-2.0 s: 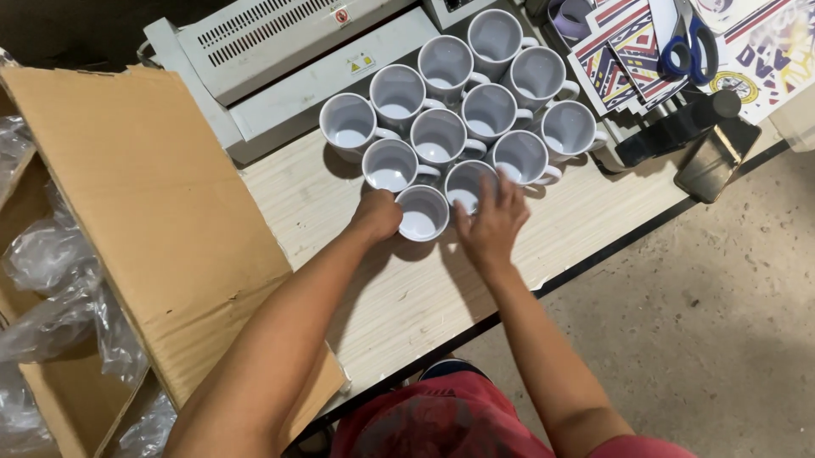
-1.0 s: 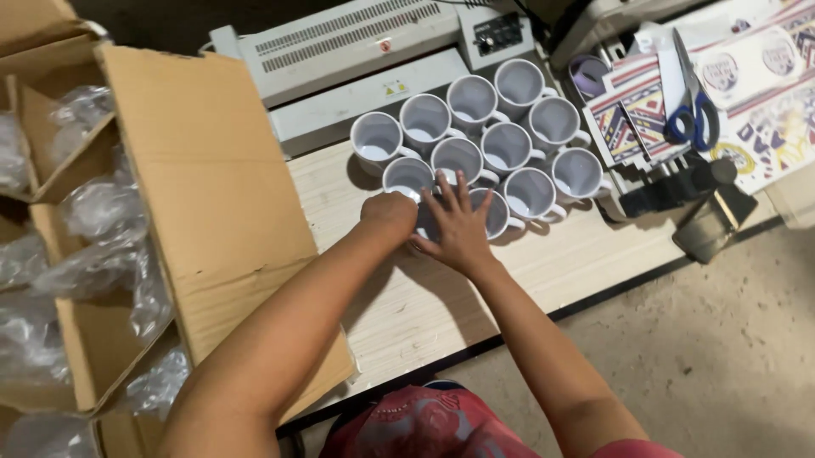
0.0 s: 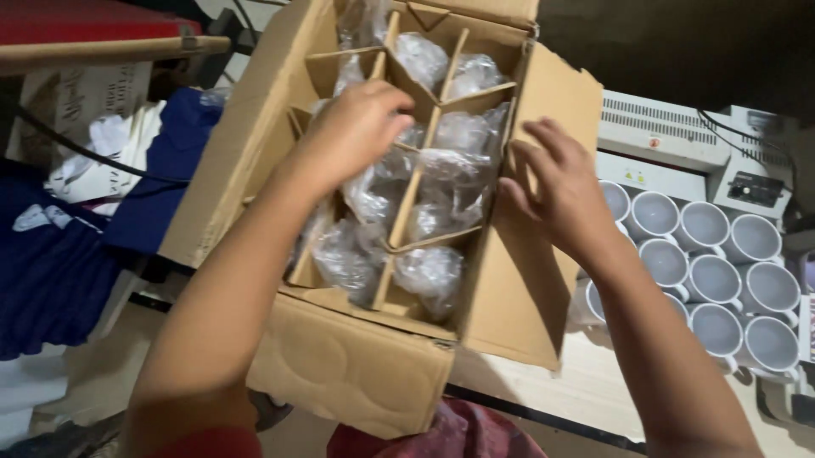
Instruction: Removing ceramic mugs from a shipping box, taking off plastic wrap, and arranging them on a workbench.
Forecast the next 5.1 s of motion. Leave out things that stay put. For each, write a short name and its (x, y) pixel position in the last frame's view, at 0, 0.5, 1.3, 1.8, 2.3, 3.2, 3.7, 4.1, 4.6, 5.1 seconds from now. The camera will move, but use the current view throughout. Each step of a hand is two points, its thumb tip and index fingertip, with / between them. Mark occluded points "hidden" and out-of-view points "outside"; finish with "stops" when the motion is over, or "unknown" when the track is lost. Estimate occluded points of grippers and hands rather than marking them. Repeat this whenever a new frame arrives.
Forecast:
cardboard divider tray with empty plastic wraps: (401, 172) (401, 172) (405, 184) (400, 185) (387, 171) (393, 169) (392, 165) (392, 162) (391, 155) (389, 161)
left hand: (412, 124)/(412, 109) (360, 114)/(359, 119) (397, 48)/(380, 63) (389, 51)/(383, 62) (304, 66)/(309, 67) (294, 70)/(290, 67) (292, 72)/(288, 67) (289, 76)/(284, 67) (301, 81)/(282, 59) (290, 69)/(287, 54)
right hand: (508, 179)/(518, 142) (443, 128)/(454, 113) (459, 115)/(467, 110) (467, 108)/(477, 77) (468, 103)/(477, 88) (512, 130)/(518, 122) (519, 134)/(528, 121) (522, 124)/(529, 118) (523, 121)/(535, 114) (533, 127)/(542, 124)

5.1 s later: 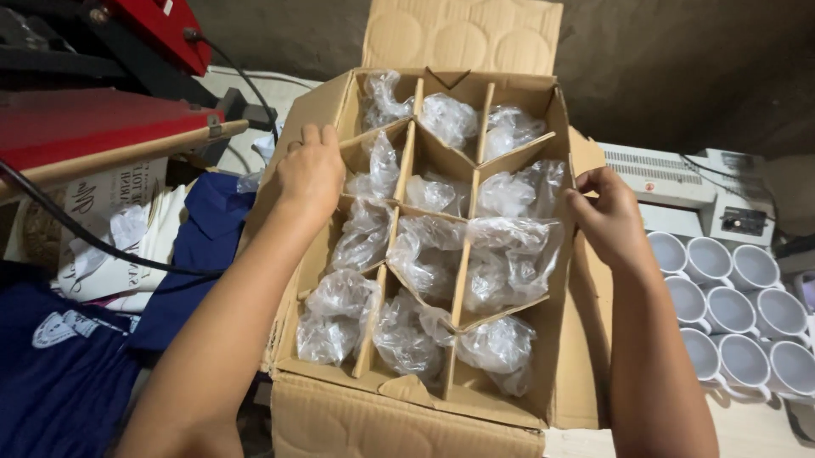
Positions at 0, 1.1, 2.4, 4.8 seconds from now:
cardboard divider tray with empty plastic wraps: (427, 232) (434, 231) (432, 237) outside
left hand: (327, 153)/(324, 141) (345, 140)/(340, 138) (341, 142)/(327, 137) outside
right hand: (570, 194)/(578, 190) (561, 198)/(567, 184) (553, 193)/(556, 178) outside

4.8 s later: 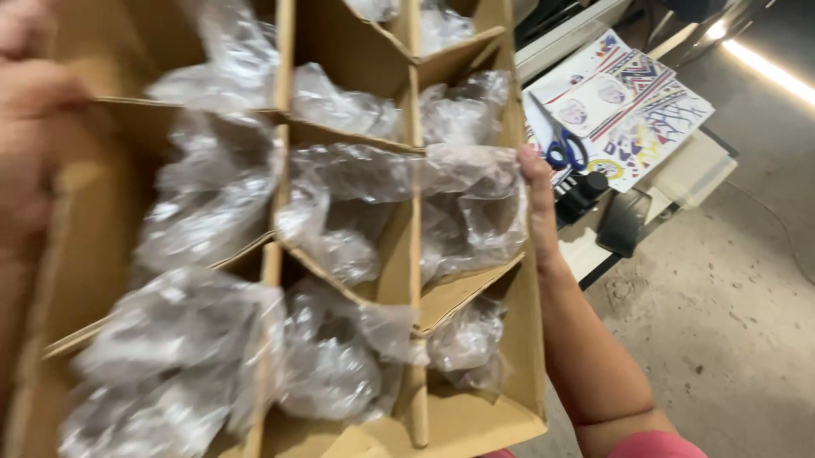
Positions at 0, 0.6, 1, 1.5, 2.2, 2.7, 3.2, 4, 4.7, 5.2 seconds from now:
cardboard divider tray with empty plastic wraps: (312, 210) (551, 95) (605, 72) (595, 72) (582, 75) (497, 86) hidden hidden hidden hidden
white ceramic mug: hidden hidden hidden hidden hidden outside outside outside (2, 309) outside
clear plastic bag: hidden hidden hidden hidden hidden outside outside outside (2, 309) outside
left hand: (37, 79)/(43, 5) (406, 97)/(420, 111) (472, 59)/(474, 69) (501, 75)/(465, 69) (522, 112)/(508, 90) (312, 119)/(303, 99) (20, 344)/(20, 347) (59, 339)/(60, 336) (37, 346)/(50, 341) outside
right hand: (528, 150)/(482, 145) (664, 118)/(633, 113) (690, 105)/(663, 99) (671, 110)/(649, 106) (654, 111)/(642, 106) (435, 41)/(422, 28) (74, 314)/(76, 299) (9, 331)/(30, 311) (24, 319)/(41, 308) outside

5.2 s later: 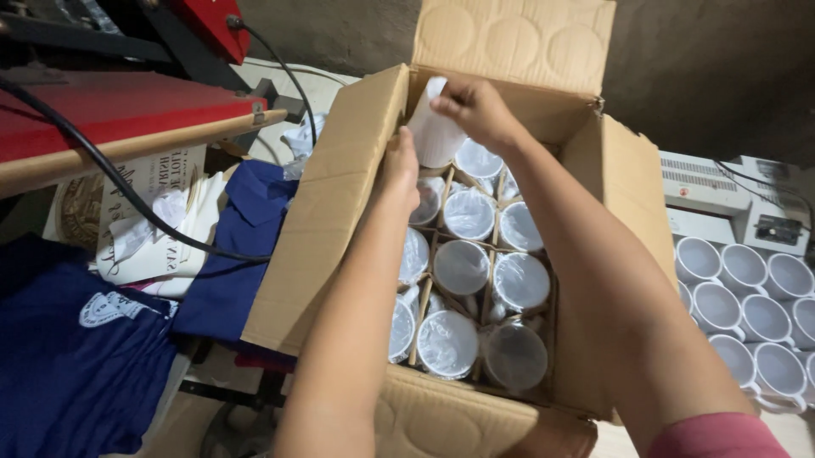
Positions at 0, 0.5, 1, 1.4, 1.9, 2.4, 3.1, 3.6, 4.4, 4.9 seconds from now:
white ceramic mug: (436, 125) (467, 106) (457, 103) (459, 116) (452, 125) (497, 111) (535, 101) (522, 107) (626, 143) outside
clear plastic bag: (436, 125) (464, 112) (460, 111) (462, 124) (457, 129) (484, 125) (441, 123) (410, 127) hidden hidden
left hand: (405, 125)/(408, 133) (381, 107)/(444, 101) (367, 96)/(431, 81) (392, 91)/(435, 88) (385, 105)/(400, 108) (459, 123)/(427, 83) (422, 143)/(412, 135) (426, 142)/(416, 146) (641, 110)/(609, 99) outside
right hand: (432, 105)/(439, 113) (448, 141)/(455, 136) (495, 142)/(488, 150) (504, 116)/(500, 99) (520, 105)/(489, 104) (541, 102)/(509, 95) (575, 102)/(550, 101) (560, 103)/(548, 109) (679, 184)/(714, 110) outside

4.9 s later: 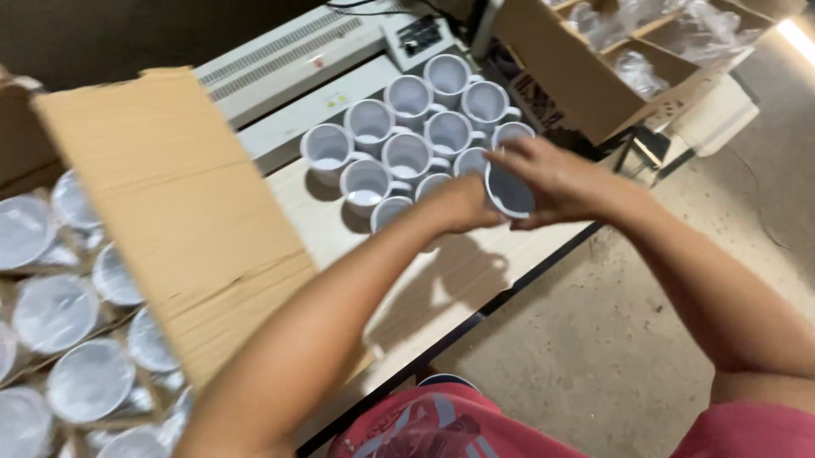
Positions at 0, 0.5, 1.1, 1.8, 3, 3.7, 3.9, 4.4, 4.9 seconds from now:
white ceramic mug: (507, 191) (528, 219) (534, 207) (519, 201) stops
left hand: (502, 225)/(489, 199) (526, 229)/(511, 208) (527, 220)/(515, 202) (133, 145)/(125, 106) outside outside outside outside outside
right hand: (517, 234)/(485, 148) (548, 236)/(516, 191) (547, 234)/(530, 175) (193, 225)/(127, 182) (27, 248)/(16, 247) outside outside outside outside

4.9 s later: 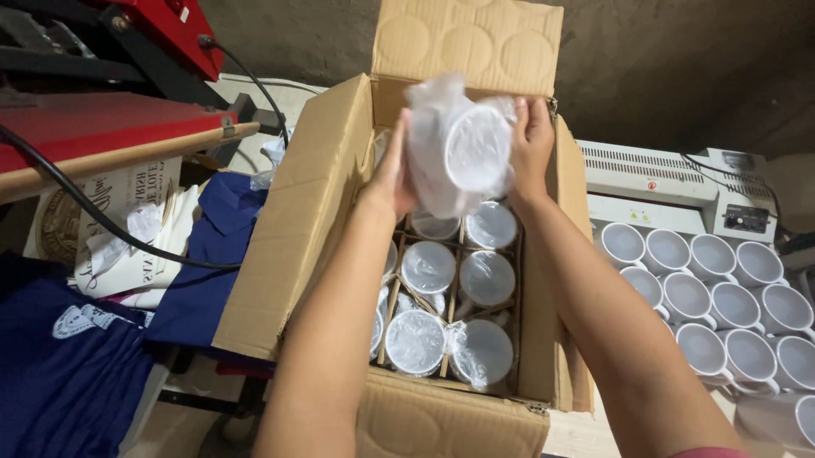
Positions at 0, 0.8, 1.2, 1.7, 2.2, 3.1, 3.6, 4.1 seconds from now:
white ceramic mug: (461, 153) (492, 91) (508, 81) (501, 100) (505, 101) outside outside (795, 428)
clear plastic bag: (456, 142) (438, 114) (459, 131) (450, 154) (446, 167) (421, 180) stops
left hand: (399, 110)/(440, 124) (406, 124)/(386, 78) (453, 149)/(451, 132) (455, 161)/(453, 156) (471, 155)/(465, 141) (670, 303)/(704, 222) (751, 425)/(740, 422) (727, 413)/(732, 394)
right hand: (511, 105)/(509, 112) (543, 85)/(492, 75) (565, 83)/(502, 70) (523, 100)/(533, 94) (514, 102)/(531, 91) (717, 324)/outside outside outside/(780, 398)

